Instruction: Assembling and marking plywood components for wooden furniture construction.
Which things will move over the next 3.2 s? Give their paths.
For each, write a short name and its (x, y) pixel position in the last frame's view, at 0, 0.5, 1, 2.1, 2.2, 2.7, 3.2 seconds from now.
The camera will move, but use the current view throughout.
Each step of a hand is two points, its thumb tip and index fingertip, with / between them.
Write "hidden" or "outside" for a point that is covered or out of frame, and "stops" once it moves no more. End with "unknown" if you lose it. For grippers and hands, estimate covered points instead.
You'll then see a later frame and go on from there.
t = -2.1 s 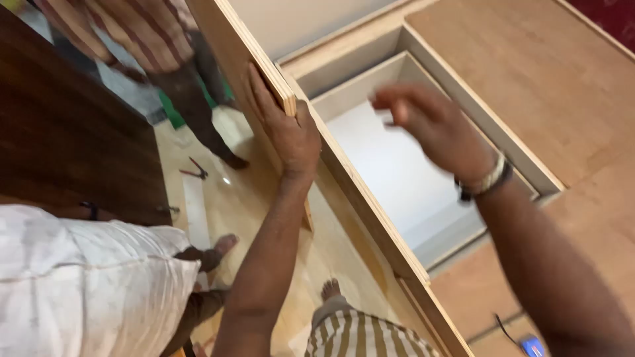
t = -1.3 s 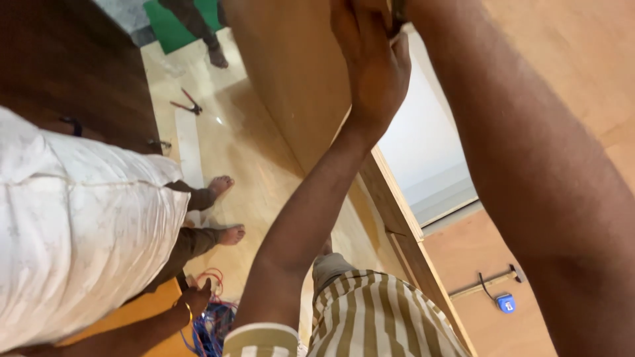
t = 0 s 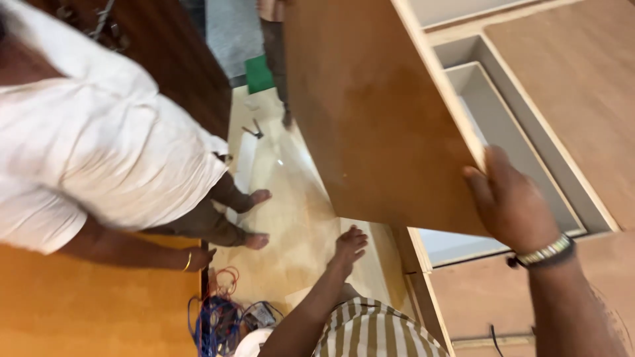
large plywood panel: (377, 114) (412, 142) (412, 164) (379, 264) (358, 261) (363, 222) (413, 228)
left hand: (355, 231)/(361, 231) (391, 255)/(407, 268) (399, 239)/(402, 243) (389, 242)/(379, 224) (335, 281)/(344, 265) outside/(438, 355) outside
right hand: (466, 171)/(485, 165) (547, 253)/(557, 241) outside outside outside (478, 353)/(480, 339) (480, 345)/(476, 337)

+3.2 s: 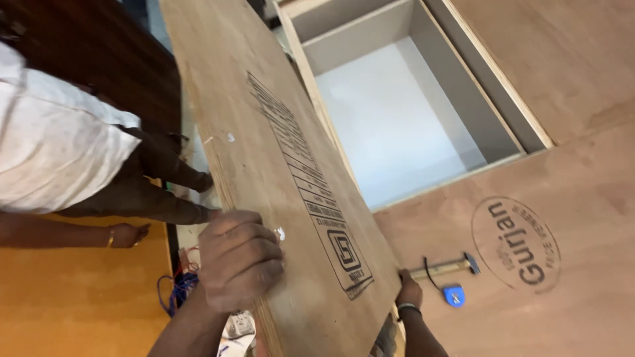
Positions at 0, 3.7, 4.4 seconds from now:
large plywood panel: (278, 169) (424, 90) (415, 125)
left hand: (289, 270)/(275, 259) (415, 194)/(421, 207) (409, 190)/(408, 213)

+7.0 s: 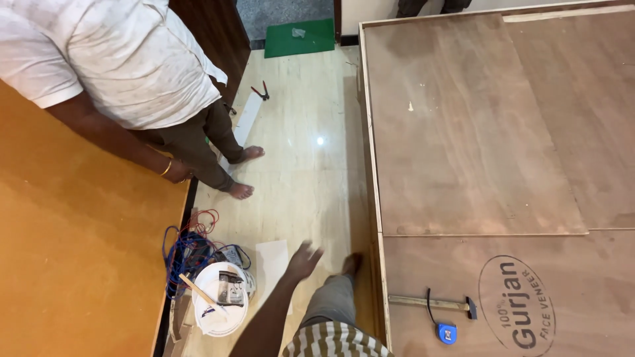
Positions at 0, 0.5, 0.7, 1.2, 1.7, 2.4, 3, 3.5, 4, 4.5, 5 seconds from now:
left hand: (323, 250)/(310, 241) (298, 261)/(286, 262) (314, 234)/(304, 230) (371, 205)/(372, 196) (407, 252)/(411, 255) (398, 233)/(407, 241) (433, 245)/(459, 242) (438, 244)/(462, 239) (410, 240)/(429, 228) (399, 198)/(411, 184) (320, 129)/(310, 124)

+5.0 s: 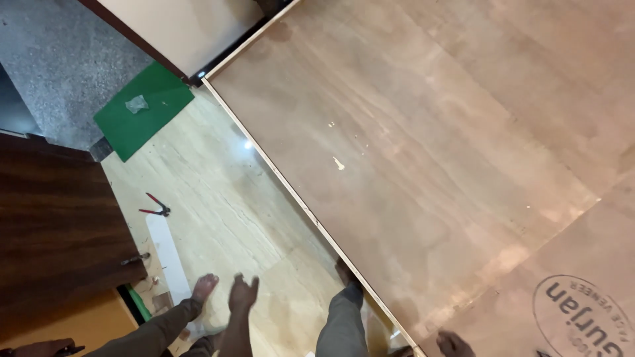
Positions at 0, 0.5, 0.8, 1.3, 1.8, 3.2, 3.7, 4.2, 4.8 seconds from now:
left hand: (260, 276)/(242, 273) (364, 346)/(350, 332) outside outside outside outside unknown
right hand: (436, 325)/(438, 317) outside/(566, 353) outside unknown

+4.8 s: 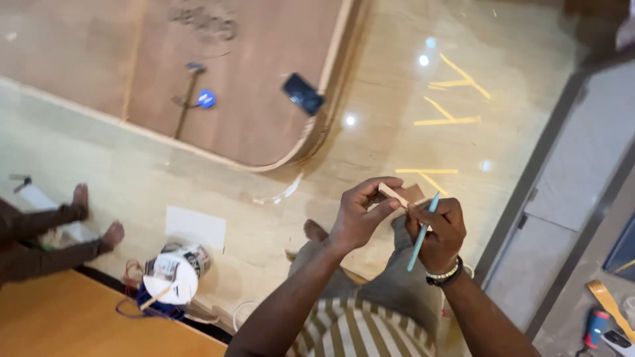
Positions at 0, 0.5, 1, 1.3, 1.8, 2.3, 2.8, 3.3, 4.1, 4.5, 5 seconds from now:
wooden-handled hammer: (187, 101) (187, 101) (187, 101) (187, 101) (216, 90) (210, 70) (216, 70) stops
blue tape measure: (205, 98) (205, 98) (205, 98) (205, 98) (239, 100) (208, 35) stops
light blue pencil: (424, 231) (227, 261) (178, 166) (202, 122) (200, 108) (198, 98) (176, 145) (180, 160) (54, 202) (68, 192) (83, 148)
small thin wood strip: (395, 195) (194, 239) (149, 176) (177, 120) (253, 92) (212, 114) (154, 145) (133, 157) (25, 207) (32, 192) (52, 146)
left hand: (396, 203)/(396, 183) (205, 227)/(210, 221) (158, 174)/(167, 180) (155, 143)/(160, 146) (206, 119)/(199, 109) (185, 117)/(188, 113) (89, 198)/(89, 197) (113, 162)/(117, 149) (30, 210)/(33, 204) (25, 194)/(28, 189) (51, 149)/(54, 145)
right hand: (406, 208)/(415, 206) (208, 253)/(208, 238) (162, 176)/(167, 170) (186, 125)/(194, 125) (249, 100)/(249, 100) (194, 92)/(195, 89) (161, 148)/(166, 146) (165, 162)/(169, 159) (43, 205)/(47, 201) (58, 194)/(61, 188) (74, 148)/(77, 144)

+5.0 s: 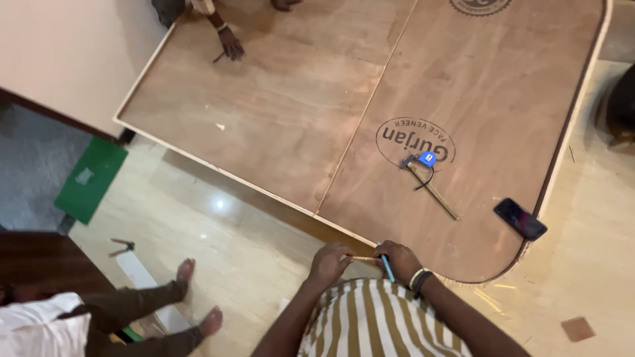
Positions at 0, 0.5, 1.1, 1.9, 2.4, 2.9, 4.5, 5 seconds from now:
light blue pencil: (386, 264) (381, 255) (344, 223) (334, 214) (335, 212) (358, 200) hidden (377, 215)
small thin wood strip: (363, 259) (364, 239) (334, 214) (323, 208) (324, 208) (327, 215) hidden hidden
left hand: (354, 260)/(352, 256) (353, 237)/(353, 233) (327, 214)/(327, 211) (329, 226)/(329, 210) (329, 231)/(327, 209) (336, 233)/(331, 212) (341, 231)/(338, 229) (334, 226)/(332, 222)
right hand: (376, 262)/(377, 258) (372, 246)/(374, 244) (342, 221)/(342, 218) (333, 213)/(330, 208) (332, 211)/(330, 205) (348, 198)/(350, 201) unknown

